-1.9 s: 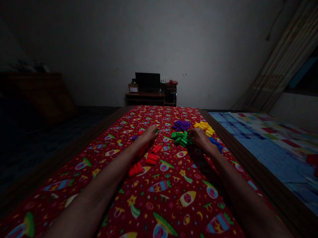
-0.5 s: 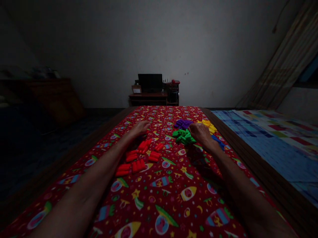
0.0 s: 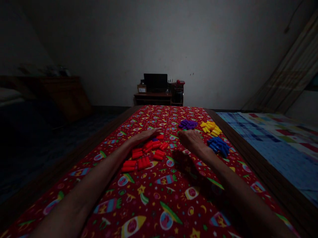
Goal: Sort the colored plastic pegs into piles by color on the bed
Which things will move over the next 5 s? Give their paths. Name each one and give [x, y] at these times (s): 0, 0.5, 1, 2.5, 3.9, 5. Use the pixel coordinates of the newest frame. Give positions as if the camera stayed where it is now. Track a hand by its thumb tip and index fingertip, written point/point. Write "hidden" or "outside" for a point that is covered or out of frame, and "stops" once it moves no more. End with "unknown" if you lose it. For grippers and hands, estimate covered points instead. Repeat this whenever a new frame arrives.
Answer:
red plastic peg: [160, 138] [160, 138] [160, 138] [160, 138] [159, 137] [201, 158]
red plastic peg: [163, 146] [163, 146] [163, 146] [163, 146] [163, 146] [166, 155]
left hand: [158, 129]/[162, 131] [146, 142]/[150, 144] [143, 139]/[149, 144] [143, 139]/[148, 145] [143, 140]/[148, 145] [160, 159]/[163, 155]
right hand: [182, 137]/[182, 141] [157, 138]/[156, 140] [153, 143]/[155, 144] unknown

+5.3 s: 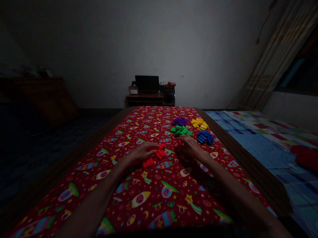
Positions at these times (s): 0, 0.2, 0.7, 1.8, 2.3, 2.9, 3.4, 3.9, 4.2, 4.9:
red plastic peg: [178, 143] [187, 143] [188, 145] hidden hidden hidden hidden hidden hidden hidden
red plastic peg: [160, 154] [160, 154] [164, 158] [189, 146] hidden hidden hidden hidden hidden hidden
red plastic peg: hidden hidden hidden [166, 153] [172, 145] [189, 145] hidden hidden hidden hidden
red plastic peg: hidden hidden hidden hidden [158, 151] [160, 149] [181, 143] [185, 146] hidden hidden
red plastic peg: hidden hidden hidden hidden hidden hidden hidden [156, 149] [159, 146] [187, 141]
left hand: [157, 151]/[159, 148] [157, 151]/[160, 147] [161, 154]/[162, 150] [163, 156]/[166, 152] [158, 154]/[158, 150] [160, 152]/[160, 151] [164, 152]/[165, 147] [156, 152]/[158, 147] [160, 149]/[159, 141] [156, 151]/[157, 143]
right hand: [180, 145]/[176, 142] [189, 145]/[185, 143] [171, 152]/[169, 153] [167, 157]/[162, 149] [177, 147]/[172, 146] [193, 141]/[190, 143] [177, 144]/[174, 143] [187, 142]/[187, 146] [185, 141]/[188, 146] [188, 138]/[184, 138]

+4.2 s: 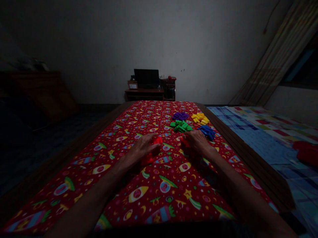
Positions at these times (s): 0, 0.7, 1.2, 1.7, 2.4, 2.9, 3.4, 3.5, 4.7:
red plastic peg: [158, 141] [187, 136] hidden hidden hidden hidden hidden hidden hidden
red plastic peg: hidden hidden [149, 144] [169, 144] [197, 141] hidden hidden hidden hidden
red plastic peg: [131, 154] [131, 154] [131, 154] [131, 154] [134, 155] [163, 148] [181, 142] [185, 141] hidden
red plastic peg: [148, 159] [148, 159] [148, 159] [148, 159] [148, 159] [147, 161] [146, 162] [150, 157] [191, 141]
left hand: [159, 145]/[158, 136] [155, 146]/[156, 138] [152, 148]/[153, 142] [167, 150]/[168, 142] [140, 151]/[142, 148] [168, 145]/[165, 137] [151, 162]/[153, 156] [154, 159]/[156, 154] [168, 148]/[168, 146]
right hand: [185, 136]/[188, 141] [188, 133]/[184, 133] [201, 136]/[198, 139] [177, 143]/[175, 145] [201, 133]/[201, 136] [165, 153]/[160, 145] unknown

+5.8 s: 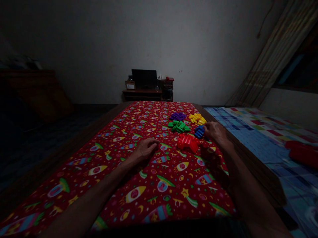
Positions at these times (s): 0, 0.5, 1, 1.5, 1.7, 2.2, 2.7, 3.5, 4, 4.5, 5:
pile of purple pegs: [178, 117] [178, 117] [178, 117] [178, 117] [178, 117] [178, 117] [178, 117] [178, 117] [178, 117] [165, 116] [167, 117]
pile of yellow pegs: [197, 119] [197, 119] [197, 119] [197, 119] [197, 119] [197, 119] [197, 119] [197, 119] [188, 119] [177, 119] [178, 122]
pile of blue pegs: [200, 132] [200, 132] [200, 132] [200, 132] [200, 132] [200, 132] [200, 132] [200, 132] [200, 132] [193, 130] [193, 132]
left hand: [157, 145]/[159, 145] [133, 138]/[136, 138] [130, 137]/[133, 137] stops
right hand: [205, 128]/[204, 130] [220, 128]/[217, 128] [219, 129]/[216, 129] [219, 129]/[216, 129] [219, 129]/[216, 129] [219, 129]/[215, 129] [219, 129]/[215, 129] [211, 114]/[206, 116] unknown

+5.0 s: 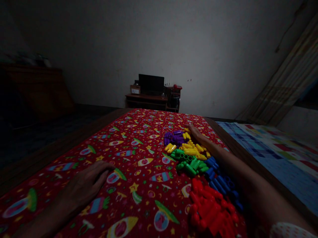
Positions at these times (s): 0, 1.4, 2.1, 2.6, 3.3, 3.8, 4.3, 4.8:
pile of purple pegs: [173, 138] [130, 172] hidden hidden hidden hidden hidden hidden
pile of yellow pegs: [190, 149] [151, 159] hidden hidden hidden hidden hidden hidden
pile of green pegs: [189, 163] [165, 180] [151, 169] hidden hidden hidden hidden hidden
pile of blue pegs: [221, 181] [195, 194] [181, 169] hidden hidden hidden hidden hidden
pile of red pegs: [213, 209] [209, 225] [181, 184] hidden hidden hidden hidden hidden
heap of mixed-color pegs: hidden hidden hidden [135, 178] [117, 179] [127, 178] [121, 179] [133, 166]
left hand: [109, 172]/[113, 171] outside [134, 178]/[140, 165] [102, 172]/[110, 155] [98, 152]/[99, 141] [129, 153]/[127, 134] outside/[162, 230] [114, 149]/[122, 136]
right hand: [189, 127]/[184, 128] [185, 143]/[175, 149] [190, 193]/[188, 170] [169, 155]/[167, 145] [122, 147]/[115, 150] [182, 159]/[182, 168] [182, 161]/[180, 167] [172, 148]/[167, 146]

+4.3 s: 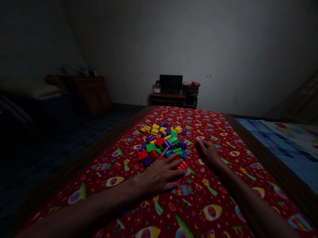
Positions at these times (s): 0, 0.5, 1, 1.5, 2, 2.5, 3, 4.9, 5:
heap of mixed-color pegs: [163, 144] [165, 142] [154, 145] [158, 145] [157, 147] [159, 149] [159, 147] [181, 156] [181, 156]
left hand: [179, 183]/[186, 172] [155, 130]/[157, 123] [151, 118]/[154, 121] [159, 120]/[166, 122] [141, 140]/[147, 135] [150, 164]/[147, 139] [161, 173]/[167, 157] [193, 123]/[193, 127] [195, 124]/[195, 127]
right hand: [199, 142]/[197, 147] [191, 132]/[188, 132] [164, 122]/[158, 128] unknown

